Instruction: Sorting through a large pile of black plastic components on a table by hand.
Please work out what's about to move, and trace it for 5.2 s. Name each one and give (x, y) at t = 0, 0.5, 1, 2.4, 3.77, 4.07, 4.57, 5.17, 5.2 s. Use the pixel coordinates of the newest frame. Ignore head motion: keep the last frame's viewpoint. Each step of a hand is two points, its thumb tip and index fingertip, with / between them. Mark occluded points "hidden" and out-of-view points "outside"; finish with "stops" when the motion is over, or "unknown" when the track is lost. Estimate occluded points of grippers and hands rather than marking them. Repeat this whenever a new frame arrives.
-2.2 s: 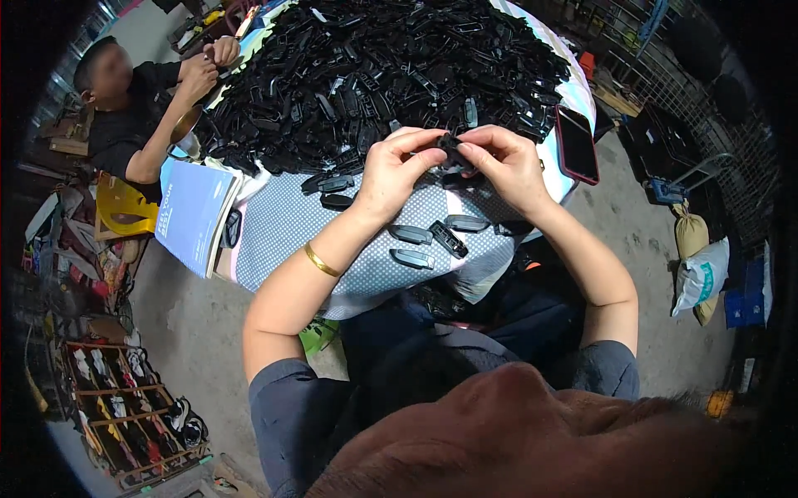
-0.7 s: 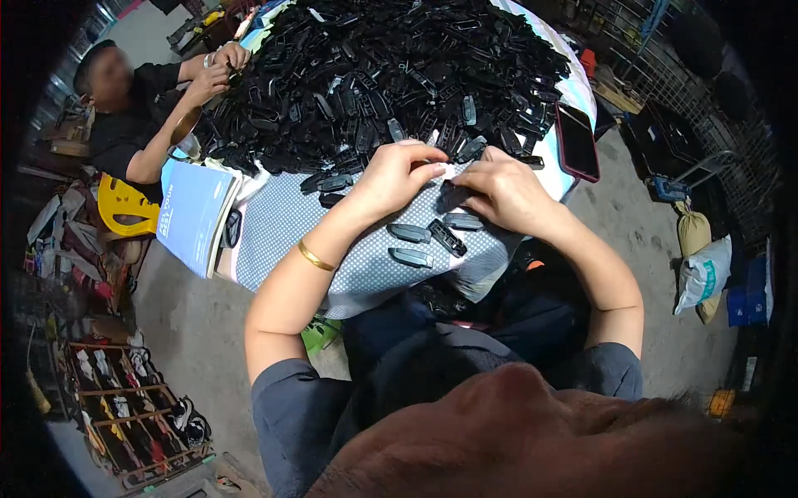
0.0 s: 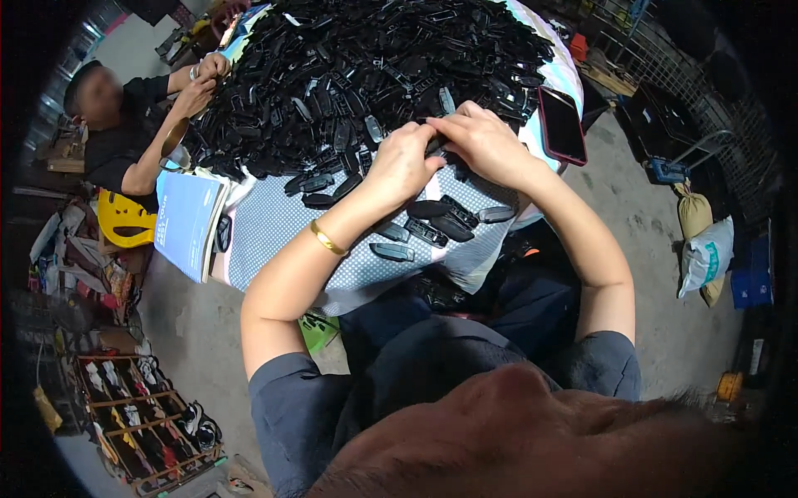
black plastic clip: hidden (441, 140) (440, 132) (444, 147) (410, 205) stops
left hand: (438, 163)/(432, 135) (434, 159)/(433, 113) (431, 132)/(437, 117) (430, 135)/(440, 124) (431, 144)/(422, 131) (436, 140)/(428, 113) (434, 135)/(435, 118) (432, 131)/(436, 113) (430, 130)/(436, 112)
right hand: (451, 147)/(434, 125) (464, 123)/(457, 109) (456, 132)/(445, 121) (464, 163)/(463, 137) (430, 54)/(419, 41) (445, 82)/(440, 63) (450, 139)/(449, 122) (442, 147)/(448, 129) (441, 147)/(447, 130)

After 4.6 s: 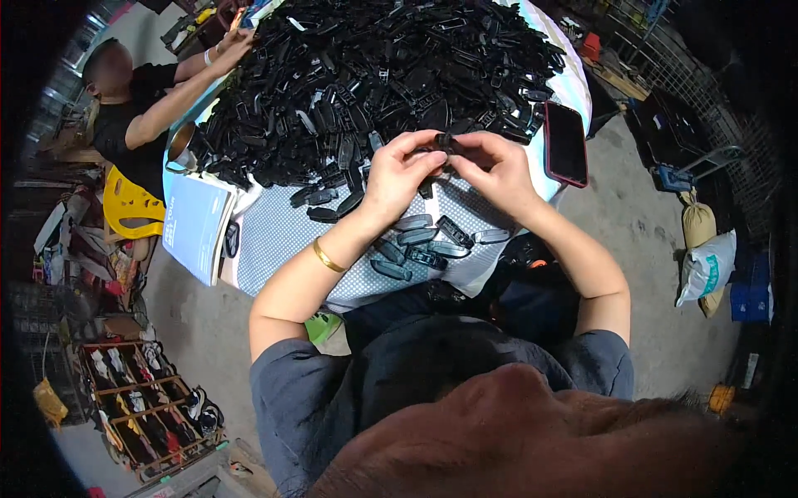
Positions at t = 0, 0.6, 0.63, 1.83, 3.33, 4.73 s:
black plastic clip: (444, 146) (446, 152) (446, 151) (469, 212) stops
black plastic clip: hidden hidden hidden (441, 156) (439, 146) (437, 208)
left hand: (437, 155)/(439, 136) (434, 152)/(440, 132) (433, 151)/(439, 132) (435, 165)/(435, 154) (433, 160)/(432, 136) (450, 197)/(452, 178)
right hand: (452, 160)/(453, 141) (444, 167)/(451, 149) (443, 166)/(450, 149) (463, 46)/(464, 36) (450, 165)/(450, 142) (494, 54)/(493, 42)

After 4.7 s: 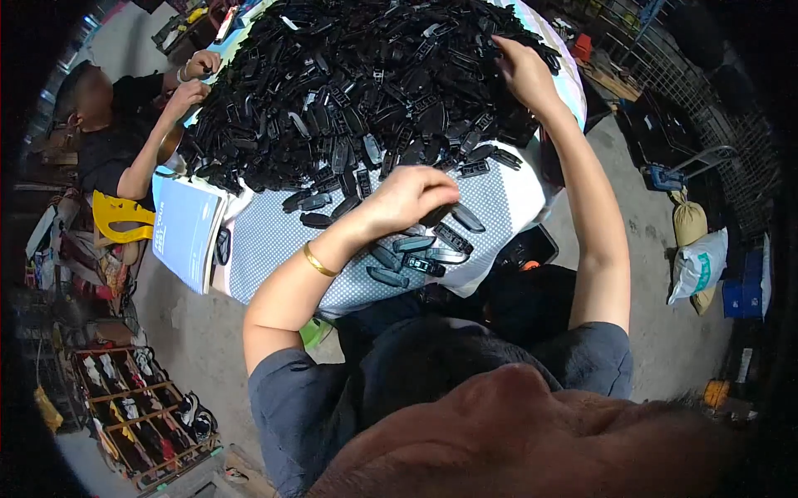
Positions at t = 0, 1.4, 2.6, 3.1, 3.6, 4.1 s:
black plastic clip: hidden hidden hidden (470, 163) (479, 140) (476, 140)
left hand: (448, 201)/(449, 183) (445, 166)/(445, 142) (489, 200)/(481, 183) (467, 173)/(464, 154) (469, 153)/(470, 137) (466, 156)/(466, 134)
right hand: (493, 57)/(492, 44) (459, 167)/(456, 149) (508, 71)/(513, 64) (510, 68)/(514, 61) (489, 143)/(488, 122) (482, 155)/(487, 131)

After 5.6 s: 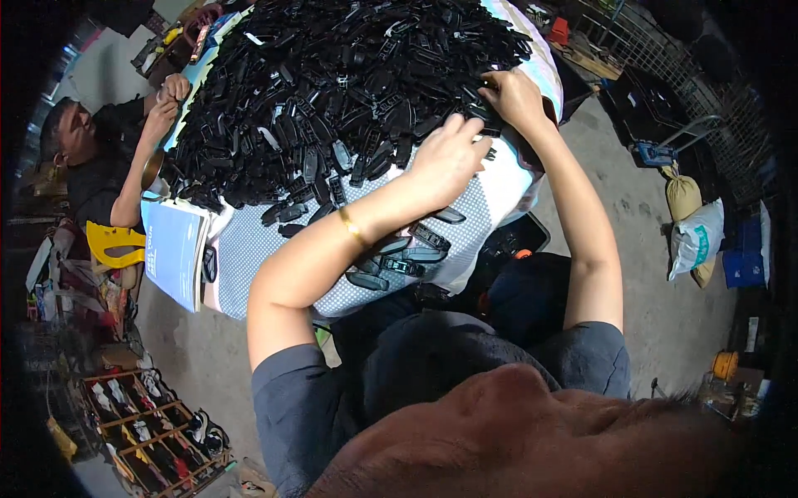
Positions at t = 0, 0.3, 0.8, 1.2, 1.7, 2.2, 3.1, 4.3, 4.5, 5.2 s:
black plastic clip: hidden (484, 150) (456, 138) (454, 139) (458, 152) (478, 207) stops
black plastic clip: hidden hidden hidden hidden hidden hidden (449, 128) (462, 163) (455, 187) (455, 187)
black plastic clip: hidden hidden hidden hidden hidden hidden hidden hidden (436, 159) (440, 133)
left hand: (480, 167)/(482, 148) (479, 159)/(478, 146) (449, 150)/(449, 126) (448, 152)/(450, 125) (449, 148)/(462, 135) (474, 183)/(473, 161) (433, 116)/(448, 112) (451, 152)/(458, 142) (437, 175)/(433, 151) (435, 131)/(442, 118)
right hand: (484, 89)/(486, 77) (495, 100)/(487, 88) (471, 139)/(458, 135) (467, 144)/(460, 134) (454, 172)/(464, 160) (520, 99)/(507, 86) (470, 136)/(462, 122) (463, 187)/(471, 170) (473, 179)/(476, 166) (461, 60)/(475, 59)

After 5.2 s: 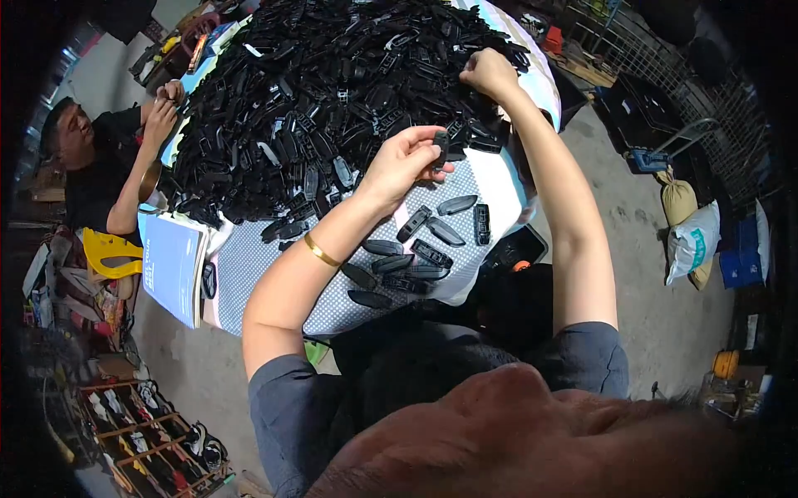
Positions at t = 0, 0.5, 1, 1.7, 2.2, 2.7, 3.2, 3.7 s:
black plastic clip: (440, 149) (444, 137) (445, 145) (471, 219) stops
black plastic clip: hidden hidden hidden hidden (453, 157) (447, 131) (447, 139) (452, 154)
left hand: (436, 148)/(442, 133) (435, 142)/(439, 121) (436, 141)/(444, 125) (461, 190)/(463, 166) (445, 165)/(442, 154) (441, 145)/(442, 123) (443, 147)/(444, 125) (440, 147)/(452, 137)
right hand: (459, 73)/(472, 72) (452, 152)/(453, 125) (441, 166)/(447, 149) (473, 90)/(459, 77) (485, 99)/(477, 86) (461, 146)/(460, 119) (451, 157)/(451, 135) (443, 173)/(449, 160)

